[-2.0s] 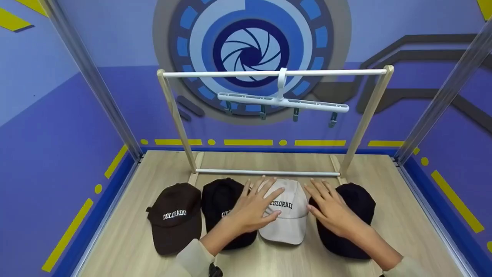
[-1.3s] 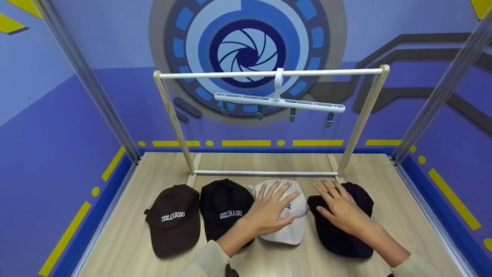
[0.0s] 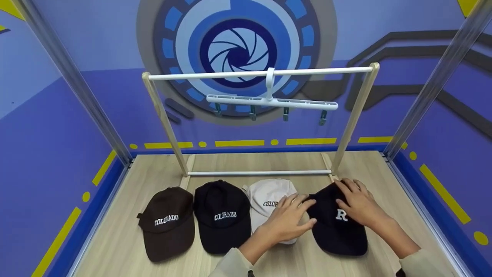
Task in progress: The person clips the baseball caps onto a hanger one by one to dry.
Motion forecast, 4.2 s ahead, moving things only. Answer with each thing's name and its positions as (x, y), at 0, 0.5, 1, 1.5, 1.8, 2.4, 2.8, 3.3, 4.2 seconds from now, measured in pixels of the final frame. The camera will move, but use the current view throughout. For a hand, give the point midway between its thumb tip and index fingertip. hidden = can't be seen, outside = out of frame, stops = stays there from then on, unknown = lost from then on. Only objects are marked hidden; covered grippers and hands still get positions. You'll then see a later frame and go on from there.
left hand: (317, 212) (317, 209) (320, 204) (321, 202) (321, 199) (325, 195) (326, 197) (323, 198) (323, 201)
right hand: (337, 193) (344, 193) (345, 192) (346, 191) (348, 191) (350, 189) (352, 189) (349, 187) (346, 192)

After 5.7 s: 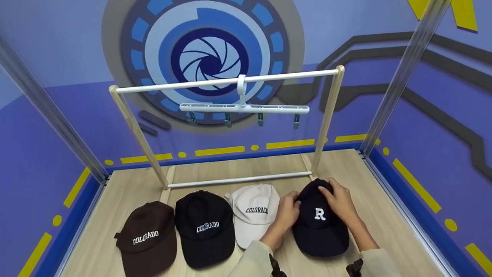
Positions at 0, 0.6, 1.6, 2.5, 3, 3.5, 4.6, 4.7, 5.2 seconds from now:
navy baseball cap with white R: (320, 218) (320, 216) (319, 214) (313, 208) (311, 204) (308, 196) (302, 179) stops
left hand: (303, 201) (303, 198) (302, 195) (299, 188) (296, 184) (293, 176) (294, 155) stops
right hand: (323, 187) (322, 185) (321, 183) (319, 176) (318, 172) (317, 164) (320, 147) stops

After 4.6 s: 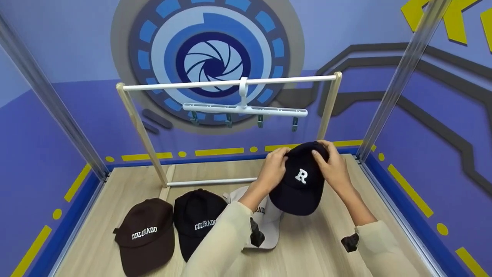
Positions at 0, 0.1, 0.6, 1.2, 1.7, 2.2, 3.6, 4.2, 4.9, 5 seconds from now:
navy baseball cap with white R: (299, 179) (299, 179) (298, 176) (294, 172) (294, 168) (296, 165) (295, 177) stops
white hanger with green clips: (244, 110) (244, 110) (244, 110) (244, 110) (244, 110) (244, 110) (246, 112) (252, 112) stops
left hand: (291, 157) (292, 157) (292, 153) (290, 149) (290, 146) (293, 130) (304, 132) (306, 134) stops

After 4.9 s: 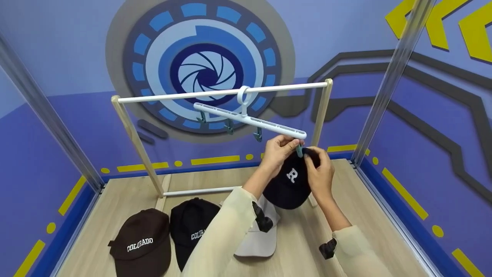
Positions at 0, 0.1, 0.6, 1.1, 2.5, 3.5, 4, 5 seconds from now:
navy baseball cap with white R: (289, 179) (290, 181) (292, 183) (296, 181) (289, 179) (272, 169) stops
white hanger with green clips: (247, 119) (247, 119) (248, 119) (247, 118) (233, 112) stops
left hand: (301, 143) (301, 143) (301, 146) (301, 146) (269, 187) (256, 200) (250, 206) (249, 212)
right hand: (309, 154) (309, 153) (309, 155) (309, 155) (308, 160) (290, 190) (285, 198) (273, 205)

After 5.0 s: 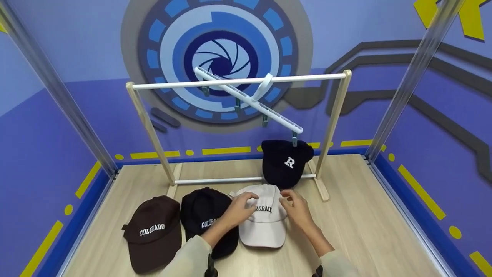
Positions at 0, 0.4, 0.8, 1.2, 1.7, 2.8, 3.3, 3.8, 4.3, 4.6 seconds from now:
left hand: (260, 203) (258, 203) (256, 201) (256, 199) (257, 196) (254, 190) (253, 191) stops

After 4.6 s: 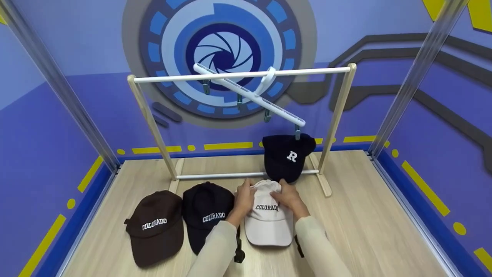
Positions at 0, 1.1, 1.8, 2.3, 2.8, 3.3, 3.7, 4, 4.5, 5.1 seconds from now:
left hand: (257, 189) (260, 189) (261, 185) (257, 181) (258, 180) (259, 178) stops
right hand: (277, 193) (280, 193) (281, 189) (278, 185) (280, 182) (282, 180) (282, 179) stops

